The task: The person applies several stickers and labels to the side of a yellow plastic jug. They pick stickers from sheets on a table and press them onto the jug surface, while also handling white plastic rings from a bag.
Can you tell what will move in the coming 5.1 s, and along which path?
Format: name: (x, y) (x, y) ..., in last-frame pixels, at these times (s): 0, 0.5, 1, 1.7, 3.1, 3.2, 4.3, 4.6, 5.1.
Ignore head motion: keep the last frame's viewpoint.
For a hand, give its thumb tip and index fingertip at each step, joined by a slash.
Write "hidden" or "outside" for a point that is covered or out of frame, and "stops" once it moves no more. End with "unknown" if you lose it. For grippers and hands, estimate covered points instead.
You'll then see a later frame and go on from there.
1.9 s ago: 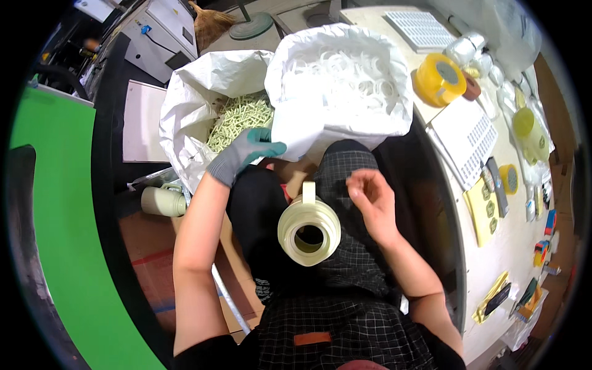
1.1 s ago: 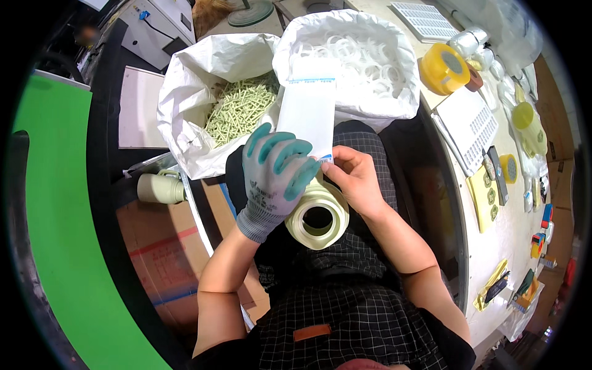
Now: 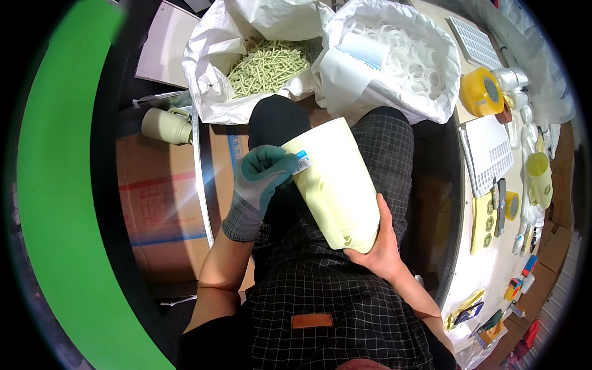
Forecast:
pale yellow plastic jug: (335, 185) (327, 185) (371, 199) (375, 186) (358, 165) (348, 179) (343, 178) (334, 189) (353, 166)
small blade with taped handle: (496, 197) (496, 197) (496, 197) (494, 184) (407, 174) (387, 173) (381, 164) (376, 194) (487, 232)
small blue and white label: (302, 161) (294, 161) hidden hidden hidden hidden hidden hidden (345, 215)
clear logo sticker: hidden hidden hidden hidden (376, 171) (357, 177) (352, 170) hidden hidden
left hand: (288, 161)/(286, 156) (281, 166)/(273, 159) (298, 203)/(302, 195) (424, 189)/(444, 167) (374, 233)/(388, 215) (340, 208)/(346, 188) (337, 194)/(343, 179) (324, 123)/(326, 112) (441, 194)/(461, 170)
right hand: (346, 251)/(378, 193) (342, 248)/(375, 195) (378, 153)/(390, 139) (491, 191)/(495, 184) (391, 173)/(395, 177) (368, 177)/(378, 177) (361, 170)/(383, 165) (357, 198)/(363, 189) (482, 228)/(486, 228)

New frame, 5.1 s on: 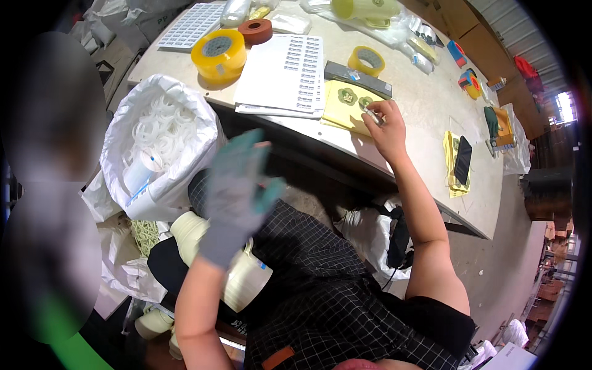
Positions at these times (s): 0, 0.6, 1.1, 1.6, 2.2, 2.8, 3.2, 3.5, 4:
pale yellow plastic jug: (227, 264) (227, 264) (227, 264) (227, 264) (227, 264) (206, 276) (217, 264) (210, 232) outside
small blade with taped handle: (372, 115) (351, 120) (349, 113) (313, 160) (254, 239) (261, 257) (268, 271) (272, 203) hidden
green flower-shaped sticker: (348, 96) (348, 96) (345, 96) (327, 101) (218, 269) (226, 270) (222, 266) (222, 266) hidden
left hand: (275, 182)/(260, 145) (348, 154)/(344, 125) (348, 154)/(343, 125) (341, 167)/(325, 133) (213, 273)/(210, 278) (219, 272)/(218, 279) (213, 286)/(213, 298) (204, 291)/(211, 306) (205, 296)/(213, 303)
right hand: (365, 117)/(369, 110) (353, 119)/(358, 114) (353, 112)/(352, 102) (343, 127)/(338, 109) (258, 246)/(236, 240) (248, 271)/(225, 264) (272, 293)/(240, 274) (272, 233)/(251, 232) (281, 37)/(294, 13)

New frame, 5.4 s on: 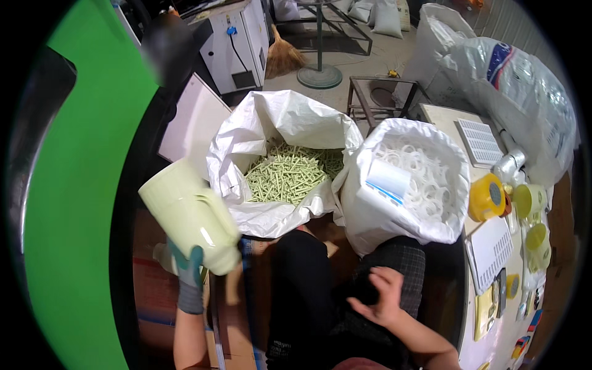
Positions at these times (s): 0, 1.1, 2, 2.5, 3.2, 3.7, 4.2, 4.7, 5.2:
pale yellow plastic jug: (191, 215) (350, 304) (348, 268) (365, 306) (366, 297) (369, 296) (369, 298) (368, 298) (364, 307)
white plastic ring: hidden hidden hidden (446, 202) (366, 299) (370, 296) (370, 301) (367, 302) (363, 308)
left hand: (200, 247)/(180, 230) (359, 331)/(363, 312) (352, 295)/(341, 266) (373, 330)/(375, 296) (361, 320)/(359, 301) (364, 315)/(370, 290) (365, 291)/(369, 286) (356, 296)/(362, 287) (351, 201)/(343, 197)
right hand: (353, 301)/(370, 279) (344, 320)/(362, 288) (380, 261)/(382, 238) (442, 216)/(442, 214) (364, 337)/(374, 314) (362, 326)/(373, 316) (365, 327)/(374, 310) (362, 327)/(373, 315) (410, 241)/(401, 236)

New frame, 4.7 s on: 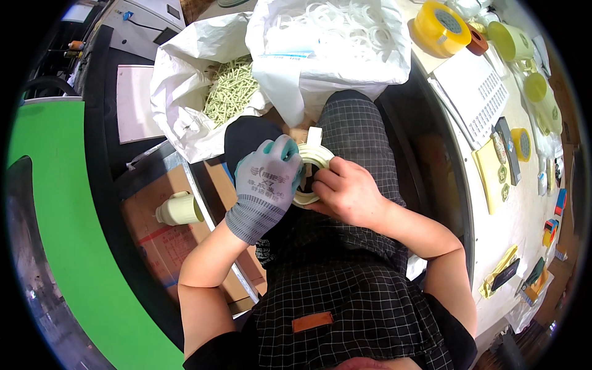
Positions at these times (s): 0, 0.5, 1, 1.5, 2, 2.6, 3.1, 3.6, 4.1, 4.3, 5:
pale yellow plastic jug: (309, 170) (301, 182) (301, 182) (301, 182) (301, 182) (301, 182) (308, 187) (311, 188) (326, 176) (320, 193) (301, 169)
roll of blue and white labels: (287, 57) (287, 64) (282, 85) (287, 61) stops
small blade with taped handle: (500, 148) (500, 148) (500, 148) (500, 148) (500, 148) (500, 148) (500, 148) (500, 148) (500, 148) (500, 148) (502, 125)
small blue and white label: hidden hidden hidden hidden (268, 59) (275, 124) (268, 177) (262, 182) hidden hidden hidden
left hand: (294, 172)/(294, 161) (262, 80)/(262, 81) (247, 153)/(251, 144) (267, 106)/(254, 90) (266, 69)/(263, 57) (272, 131)/(266, 124) (263, 186)/(259, 177) (252, 184)/(250, 182) (263, 191)/(260, 171) (278, 206)/(273, 193) (445, 152)/(461, 120)
right hand: (317, 207)/(320, 189) (334, 92)/(327, 91) (301, 52)/(280, 59) (298, 63)/(295, 54) (297, 78)/(291, 69) (341, 126)/(339, 115) (341, 243)/(357, 180) (339, 248)/(356, 185) (382, 197)/(378, 126) (317, 144)/(326, 125) (495, 128)/(498, 122)

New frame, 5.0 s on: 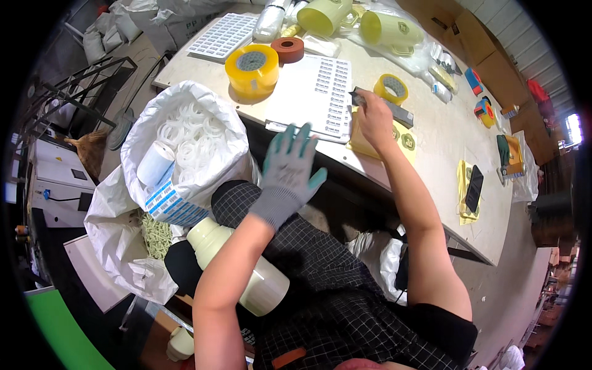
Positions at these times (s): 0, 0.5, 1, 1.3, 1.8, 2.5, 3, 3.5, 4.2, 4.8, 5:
pale yellow plastic jug: (242, 268) (242, 268) (242, 268) (242, 268) (244, 263) (248, 263) (239, 267) (235, 273) (269, 251) stops
small blade with taped handle: (357, 97) (331, 94) (334, 92) (326, 90) (250, 242) (235, 259) (240, 241) (267, 260) (405, 149) (399, 149) (421, 146)
clear logo sticker: (321, 89) (321, 89) (324, 91) (308, 92) (234, 257) (225, 271) (226, 267) (206, 276) hidden hidden hidden
left hand: (320, 172)/(312, 136) (336, 161)/(329, 128) (338, 161)/(330, 128) (339, 160)/(330, 129) (271, 287)/(254, 277) (262, 285)/(243, 281) (251, 284)/(235, 277) (190, 241)/(178, 222) (276, 193)/(266, 160) (379, 180)/(381, 154) (379, 179)/(381, 153)
right hand: (357, 104)/(356, 96) (336, 92)/(339, 91) (336, 90)/(341, 92) (318, 93)/(333, 98) (248, 247)/(257, 238) (241, 260)/(250, 245) (245, 246)/(258, 226) (260, 270)/(262, 267) (398, 150)/(403, 147) (395, 151)/(395, 146) (407, 139)/(405, 132)

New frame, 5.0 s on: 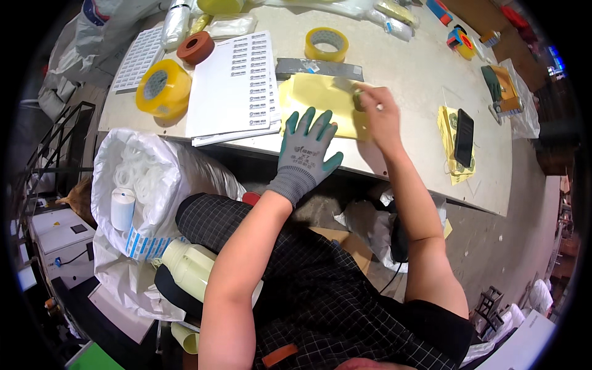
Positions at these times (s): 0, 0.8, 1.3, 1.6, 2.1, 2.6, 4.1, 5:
pale yellow plastic jug: (196, 271) (196, 271) (210, 276) (218, 267) (227, 275) (221, 285) (372, 2) (216, 66)
small blade with taped handle: (376, 105) (270, 221) (208, 290) (216, 247) (238, 247) (240, 254) hidden hidden
green flower-shaped sticker: (342, 86) (197, 293) (165, 325) (185, 318) (207, 306) (212, 312) hidden hidden
left hand: (337, 155)/(332, 125) (214, 289)/(206, 291) (168, 328)/(167, 316) (186, 318)/(189, 314) (209, 301)/(213, 300) (213, 303)/(216, 303) (232, 297)/(218, 283) (217, 333)/(221, 351)
right hand: (358, 101)/(354, 91) (247, 258)/(221, 263) (215, 306)/(188, 280) (216, 262)/(198, 244) (235, 255)/(222, 240) (238, 262)/(223, 247) (390, 30)/(391, 28) (244, 150)/(225, 136)

